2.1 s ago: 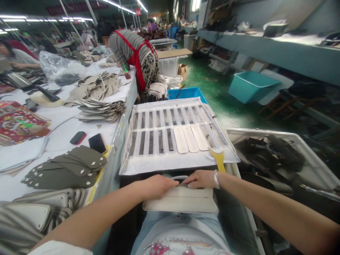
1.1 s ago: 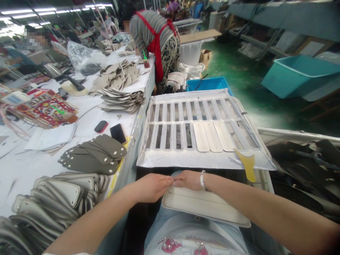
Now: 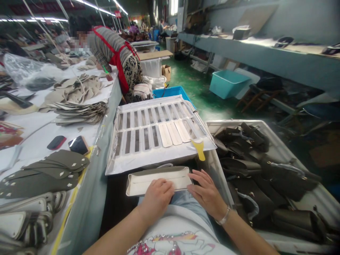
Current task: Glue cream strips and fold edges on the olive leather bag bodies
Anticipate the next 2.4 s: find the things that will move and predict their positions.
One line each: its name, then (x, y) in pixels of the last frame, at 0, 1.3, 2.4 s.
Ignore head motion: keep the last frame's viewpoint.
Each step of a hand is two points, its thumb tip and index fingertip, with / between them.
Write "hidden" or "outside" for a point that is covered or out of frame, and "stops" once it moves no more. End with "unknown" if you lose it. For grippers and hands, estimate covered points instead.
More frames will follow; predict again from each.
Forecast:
olive leather bag body with cream base: (158, 181) (156, 179) (154, 174)
left hand: (172, 193)/(176, 190) (167, 184)/(168, 183) (151, 184)/(152, 180)
right hand: (191, 188)/(188, 189) (175, 180)/(170, 190) (160, 180)/(156, 189)

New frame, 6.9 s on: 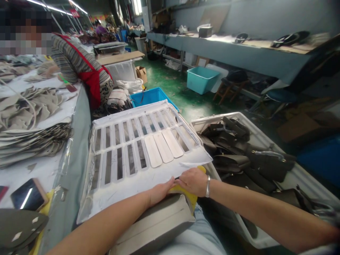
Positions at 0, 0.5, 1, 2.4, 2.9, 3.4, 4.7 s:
olive leather bag body with cream base: (154, 225) (155, 229) (156, 233) (152, 228) (151, 225) (146, 222) (147, 229)
yellow plastic scraper: (191, 190) (192, 192) (197, 201) (210, 225) (207, 223) (195, 217) (203, 184)
left hand: (174, 177)/(179, 189) (180, 191)/(182, 199) (185, 195)/(190, 199) (186, 230)/(185, 188) (179, 230)/(190, 191) (175, 223)/(189, 190) (185, 232)/(183, 197)
right hand: (177, 181)/(185, 184) (177, 185)/(184, 188) (182, 188)/(189, 195) (204, 225)/(203, 219) (199, 220)/(197, 217) (191, 213)/(188, 210) (194, 183)/(191, 180)

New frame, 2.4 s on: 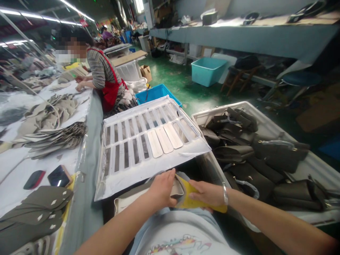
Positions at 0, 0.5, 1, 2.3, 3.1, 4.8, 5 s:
olive leather bag body with cream base: (147, 198) (146, 195) (142, 193) (144, 199) (143, 197) (144, 194) (147, 192)
yellow plastic scraper: (195, 198) (194, 196) (184, 193) (188, 163) hidden (112, 190) (113, 190)
left hand: (175, 202)/(177, 170) (170, 202)/(180, 171) (167, 197)/(179, 170) (175, 203)/(174, 176) (175, 199)/(174, 174) (102, 206)/(116, 199) (107, 208)/(118, 205)
right hand: (189, 196)/(190, 194) (186, 194)/(186, 193) (180, 188)/(180, 188) (180, 162)/(179, 161) unknown

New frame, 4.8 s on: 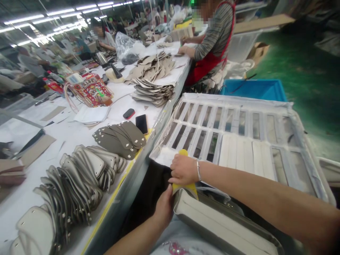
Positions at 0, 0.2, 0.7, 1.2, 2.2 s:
olive leather bag body with cream base: (223, 223) (226, 223) (228, 222) (227, 217) (222, 237)
yellow plastic scraper: (185, 179) (186, 181) (192, 184) (199, 194) outside
left hand: (170, 184)/(179, 186) (174, 190)/(178, 193) (175, 190)/(183, 200) (183, 184)/(192, 188) (183, 197)/(187, 195)
right hand: (170, 181)/(178, 176) (171, 184)/(178, 179) (176, 184)/(183, 180) (184, 181)/(192, 186) outside

